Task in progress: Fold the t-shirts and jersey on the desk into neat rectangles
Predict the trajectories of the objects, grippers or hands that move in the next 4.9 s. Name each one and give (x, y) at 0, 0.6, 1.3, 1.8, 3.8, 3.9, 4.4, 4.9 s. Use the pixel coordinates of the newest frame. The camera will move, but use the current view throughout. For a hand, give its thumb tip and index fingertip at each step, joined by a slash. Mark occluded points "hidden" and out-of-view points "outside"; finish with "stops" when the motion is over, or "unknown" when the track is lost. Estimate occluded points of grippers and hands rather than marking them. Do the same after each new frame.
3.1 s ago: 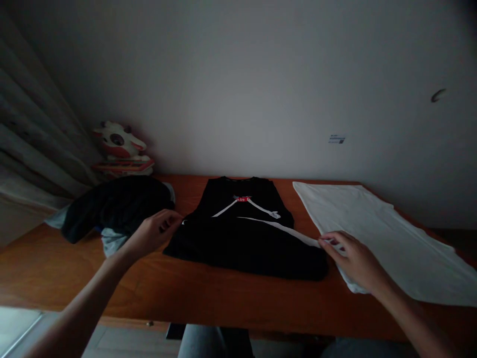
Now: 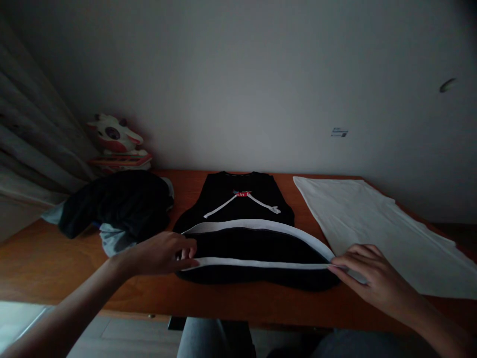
black t-shirt with white hem: (250, 241) (249, 241) (250, 247) (249, 241) (243, 220) (243, 221) (243, 217) (240, 269)
left hand: (195, 262)/(190, 263) (193, 249)/(195, 253) (168, 279)/(174, 269) (168, 245)/(169, 248) (183, 232)/(175, 237) (182, 234)/(174, 238) (157, 227)/(152, 233) (163, 247)/(160, 247)

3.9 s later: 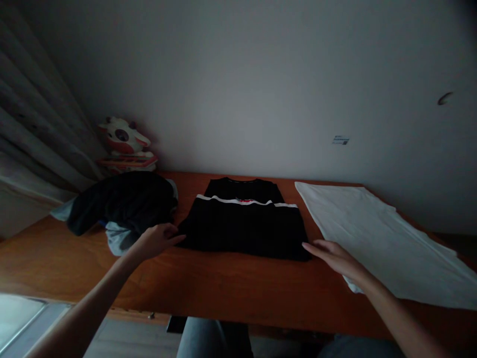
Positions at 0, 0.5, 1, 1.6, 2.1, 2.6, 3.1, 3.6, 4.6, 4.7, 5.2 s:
black t-shirt with white hem: (244, 224) (245, 219) (241, 271) (244, 268) (240, 225) (239, 230) (241, 237) (243, 263) (247, 265) (248, 264) (240, 256)
left hand: (186, 235)/(178, 238) (162, 226)/(156, 232) (167, 246)/(163, 246) (182, 215)/(177, 218) (193, 180)/(186, 181) (172, 250)/(161, 255) (149, 247)/(145, 242) unknown
right hand: (302, 245)/(305, 253) (326, 234)/(324, 241) (331, 257)/(331, 266) (322, 238)/(319, 236) (293, 192)/(297, 192) (305, 251)/(312, 261) (335, 264)/(343, 280) (336, 285)/(341, 288) (293, 218)/(298, 223) (297, 216)/(298, 221) (257, 217)/(259, 209)

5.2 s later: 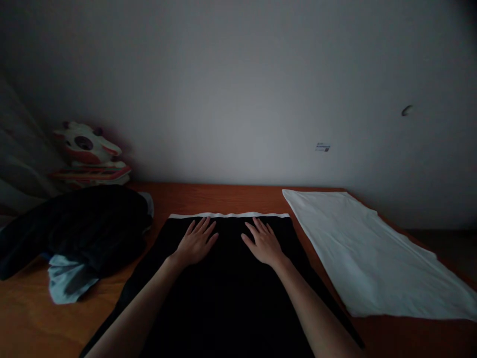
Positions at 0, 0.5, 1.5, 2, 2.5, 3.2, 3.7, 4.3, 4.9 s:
black t-shirt with white hem: (227, 283) (227, 283) (227, 281) (267, 265) (394, 261) (392, 262) (387, 260) (361, 237) (361, 237)
left hand: (216, 235)/(215, 224) (207, 228)/(206, 216) (189, 230)/(188, 228) (247, 186)/(246, 184) (347, 210)/(345, 206) (249, 245)/(251, 246) stops
right hand: (245, 233)/(247, 222) (260, 226)/(262, 216) (279, 240)/(279, 234) (346, 263)/(331, 254) unknown

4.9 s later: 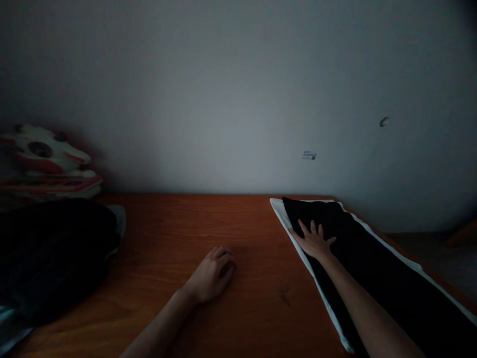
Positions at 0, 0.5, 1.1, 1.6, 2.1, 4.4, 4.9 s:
black t-shirt with grey camouflage pattern: (51, 244) (51, 244) (51, 244) (35, 242) (26, 248) (212, 247) (246, 231)
left hand: (233, 266)/(238, 268) (212, 236)/(209, 234) (190, 233)/(192, 238) (67, 238)/(57, 234) (12, 218)/(12, 232) (205, 278)/(210, 256) (180, 240)/(187, 238)
right hand: (292, 229)/(301, 222) (263, 223)/(259, 225) (257, 229)/(253, 235) (258, 229)/(253, 235) (259, 231)/(256, 236) (215, 268)/(215, 241) (246, 238)/(236, 229)

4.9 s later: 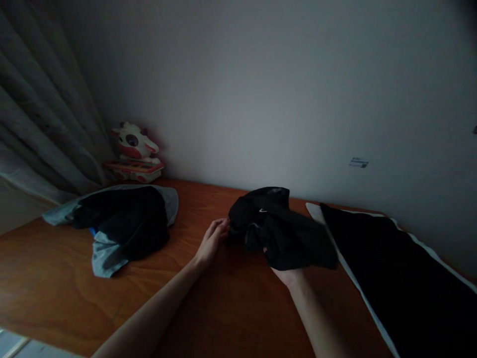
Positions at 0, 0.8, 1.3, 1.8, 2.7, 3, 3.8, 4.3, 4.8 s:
black t-shirt with grey camouflage pattern: (277, 229) (246, 259) (250, 261) (254, 245) (248, 243) (247, 241) (256, 241) (263, 245) (242, 255)
left hand: (226, 221)/(228, 222) (236, 240)/(229, 217) (237, 241)/(230, 216) (186, 212)/(200, 216) (208, 216)/(205, 210) (224, 232)/(223, 221) (227, 240)/(227, 224) (224, 233)/(223, 233) (216, 222)/(219, 213)
right hand: (282, 232)/(271, 224) (268, 243)/(264, 224) (279, 229)/(272, 231) (314, 229)/(305, 226) (292, 231)/(292, 230) (251, 254)/(258, 240) (274, 243)/(281, 236) (312, 231)/(314, 230) (255, 262)/(248, 252)

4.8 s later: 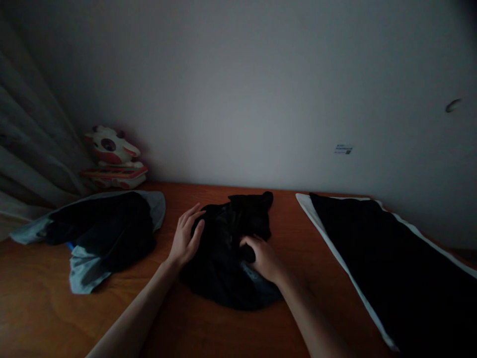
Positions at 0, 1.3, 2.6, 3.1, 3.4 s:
black t-shirt with grey camouflage pattern: (231, 254) (243, 266) (246, 240) (237, 227) (231, 220)
left hand: (202, 222)/(206, 213) (214, 239)/(216, 234) (225, 258)/(225, 252) (207, 246)/(213, 229) (206, 242)/(207, 225)
right hand: (246, 259)/(238, 249) (299, 228)/(305, 218) (274, 234)/(275, 232) (238, 246)/(251, 229) (243, 233)/(243, 221)

